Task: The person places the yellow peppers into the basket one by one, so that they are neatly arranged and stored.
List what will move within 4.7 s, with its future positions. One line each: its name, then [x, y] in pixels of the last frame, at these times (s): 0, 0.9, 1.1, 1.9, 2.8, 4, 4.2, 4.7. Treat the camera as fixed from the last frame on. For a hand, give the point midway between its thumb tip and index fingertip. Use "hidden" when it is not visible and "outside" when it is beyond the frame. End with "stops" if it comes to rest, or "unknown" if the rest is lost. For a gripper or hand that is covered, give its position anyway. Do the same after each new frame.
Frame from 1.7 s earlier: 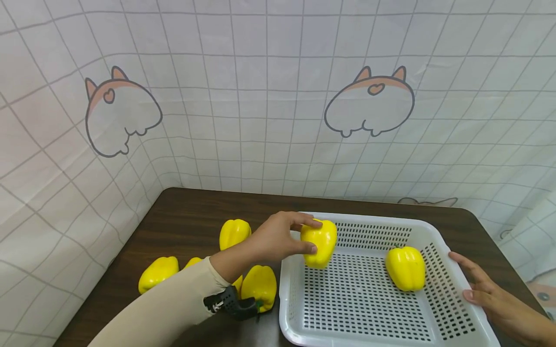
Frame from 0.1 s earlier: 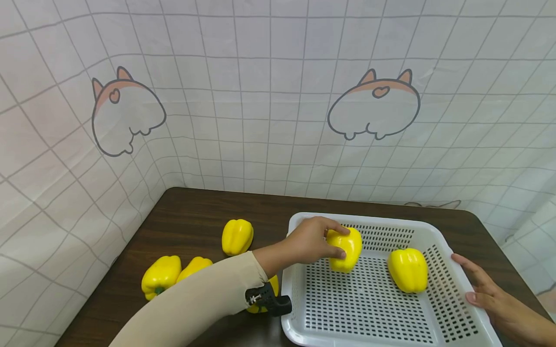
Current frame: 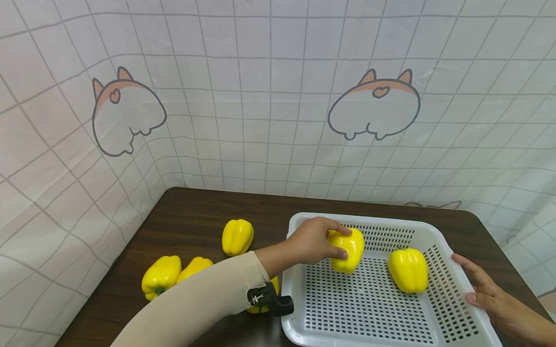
yellow bell pepper: [347, 250] [361, 255] [365, 256] [369, 261] [373, 263] [376, 271] stops
left hand: [345, 241] [360, 248] [363, 248] [368, 254] [370, 256] [371, 262] [370, 260] [363, 248]

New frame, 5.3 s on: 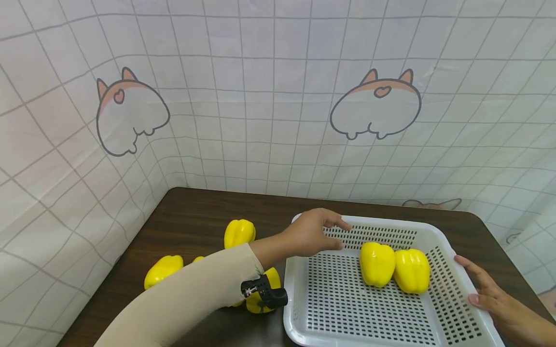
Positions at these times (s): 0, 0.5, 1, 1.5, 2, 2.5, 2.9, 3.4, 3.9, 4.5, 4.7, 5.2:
yellow bell pepper: [240, 235] [240, 235] [240, 235] [240, 235] [240, 235] [242, 236] [242, 236] [241, 235] [242, 234] [244, 229] [246, 226] [252, 221]
left hand: [342, 236] [321, 231] [290, 225] [266, 225] [248, 225] [240, 228] [238, 229] [238, 229] [239, 228] [241, 223] [242, 221] [247, 217]

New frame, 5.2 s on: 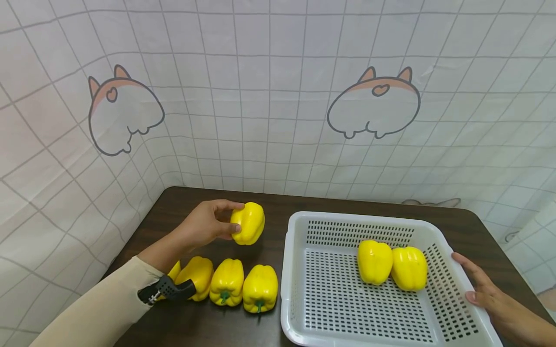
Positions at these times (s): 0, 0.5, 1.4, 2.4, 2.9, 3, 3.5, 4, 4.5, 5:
yellow bell pepper: [248, 224] [261, 224] [284, 226] [308, 234] [320, 238] [322, 238] [329, 244] [334, 247] [341, 251] [342, 253]
left hand: [244, 216] [257, 218] [279, 220] [303, 227] [314, 231] [316, 232] [323, 235] [330, 239] [336, 243] [338, 244]

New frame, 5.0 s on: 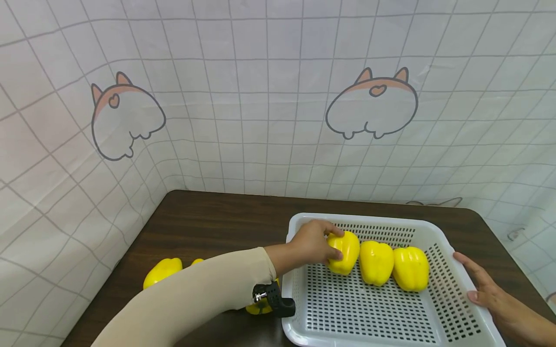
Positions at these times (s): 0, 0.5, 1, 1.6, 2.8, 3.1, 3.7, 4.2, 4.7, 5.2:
left hand: [339, 244] [340, 247] [340, 251] [338, 255] [338, 246] [337, 233] [308, 233] [274, 237] [236, 243] [201, 247]

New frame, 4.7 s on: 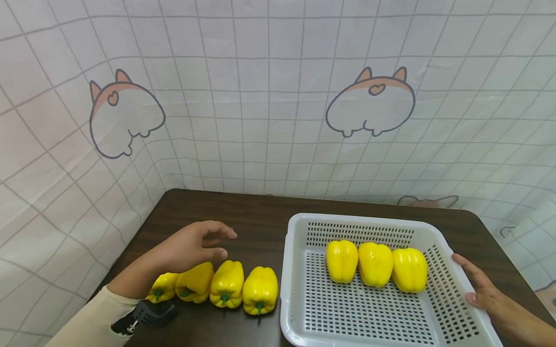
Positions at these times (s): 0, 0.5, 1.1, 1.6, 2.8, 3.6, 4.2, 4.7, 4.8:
yellow bell pepper: [162, 286] [162, 286] [162, 286] [162, 276] [163, 279] [172, 255] [189, 247] [208, 242] [211, 241]
left hand: [233, 243] [198, 247] [176, 253] [169, 259] [166, 265] [169, 247] [183, 237] [197, 234] [201, 234]

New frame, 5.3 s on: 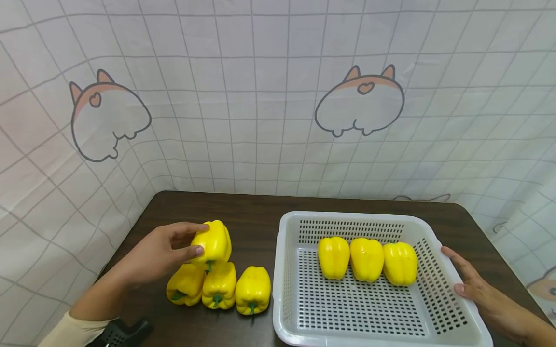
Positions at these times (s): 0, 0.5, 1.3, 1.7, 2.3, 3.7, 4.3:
yellow bell pepper: [210, 245] [224, 246] [249, 252] [264, 257] [282, 265] [318, 278] [330, 281]
left hand: [209, 236] [222, 238] [246, 243] [262, 248] [280, 255] [317, 270] [329, 273]

